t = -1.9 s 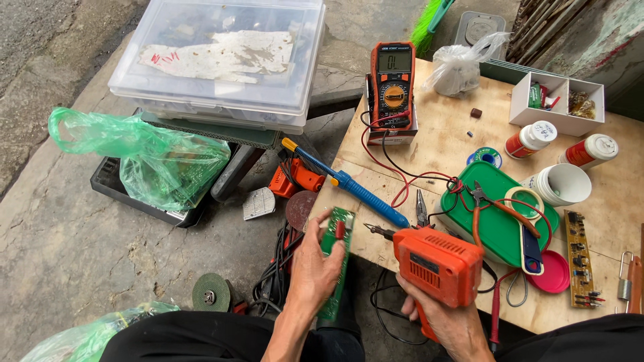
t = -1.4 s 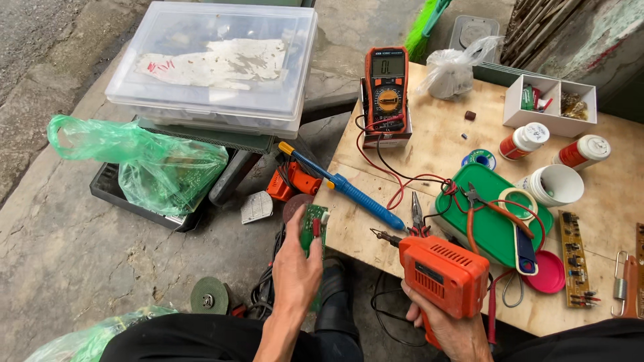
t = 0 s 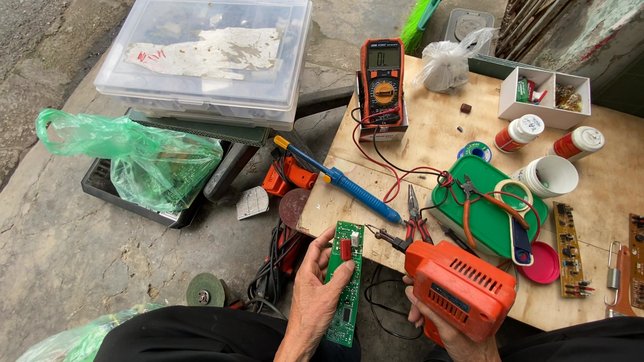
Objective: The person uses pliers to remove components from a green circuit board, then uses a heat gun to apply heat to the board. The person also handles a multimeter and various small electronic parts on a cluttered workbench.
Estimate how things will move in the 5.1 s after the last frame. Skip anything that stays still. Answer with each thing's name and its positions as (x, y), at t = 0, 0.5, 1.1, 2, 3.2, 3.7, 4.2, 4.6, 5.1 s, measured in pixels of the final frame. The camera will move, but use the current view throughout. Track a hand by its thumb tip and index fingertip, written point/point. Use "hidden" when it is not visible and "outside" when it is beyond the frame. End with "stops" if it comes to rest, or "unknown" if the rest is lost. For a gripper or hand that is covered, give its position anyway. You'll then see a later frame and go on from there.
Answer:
green circuit board: (346, 285) (375, 283) (452, 270) (477, 282) (468, 296) (467, 294) (464, 293) stops
orange soldering gun: (459, 288) (553, 294) outside (626, 190) (642, 187) stops
left hand: (353, 262)/(340, 227) (382, 262)/(369, 229) (460, 256)/(446, 232) (478, 264)/(471, 248) (465, 272)/(457, 256) (464, 274)/(459, 257) (462, 274)/(458, 257) (464, 276)/(460, 257) (465, 278)/(465, 255)
right hand: (410, 292)/(408, 275) (488, 280)/(549, 251) (640, 229)/outside (607, 214)/outside (480, 245)/(478, 236) (482, 243)/(477, 236) (480, 243)/(475, 234) (483, 246)/(490, 227) (489, 259)/(486, 249)

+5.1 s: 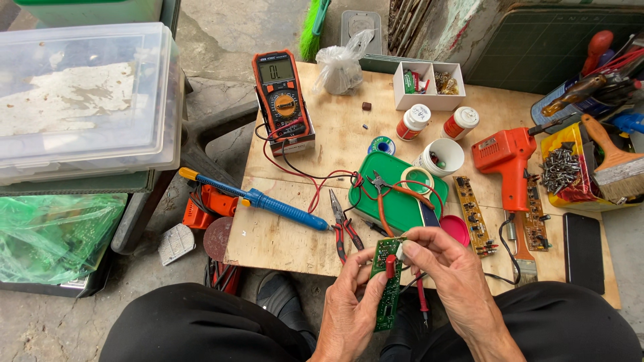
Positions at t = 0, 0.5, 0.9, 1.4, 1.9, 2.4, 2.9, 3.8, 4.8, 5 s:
green circuit board: (387, 285) (386, 283) (380, 273) (375, 296) (377, 289) (383, 279) (388, 284) (399, 296) (406, 303) (405, 303)
left hand: (385, 275)/(384, 251) (390, 281)/(375, 236) (400, 276)/(384, 247) (375, 265)/(373, 243) (378, 273)/(378, 250) (386, 284)/(391, 259) (392, 293)/(401, 267) (400, 304)/(409, 277) (405, 308)/(417, 284) (406, 309)/(415, 284)
right hand: (405, 249)/(402, 239) (405, 260)/(411, 245) (391, 258)/(399, 244) (392, 248)/(386, 241) (392, 256)/(389, 245) (406, 266)/(398, 253) (416, 277)/(410, 267) (427, 293)/(418, 273) (430, 277)/(432, 289) (430, 278)/(433, 292)

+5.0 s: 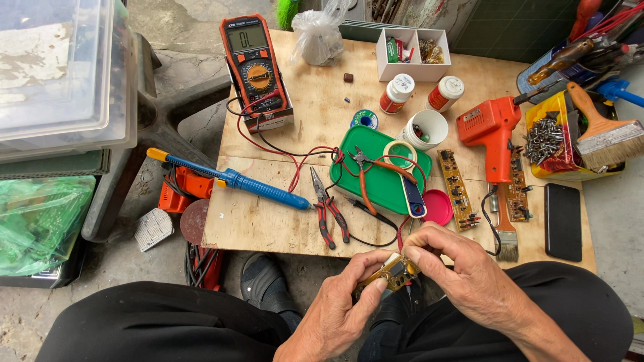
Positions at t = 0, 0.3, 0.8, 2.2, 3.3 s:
green circuit board: (383, 277) (375, 273) (343, 274) (333, 258) (345, 247)
left hand: (383, 283)/(394, 258) (378, 281)/(386, 247) (379, 272)/(391, 254) (367, 273)/(385, 256) (376, 256)/(387, 243)
right hand: (409, 251)/(412, 264) (412, 256)/(402, 256) (415, 261)/(399, 236) (408, 267)/(392, 266) (401, 248)/(397, 252)

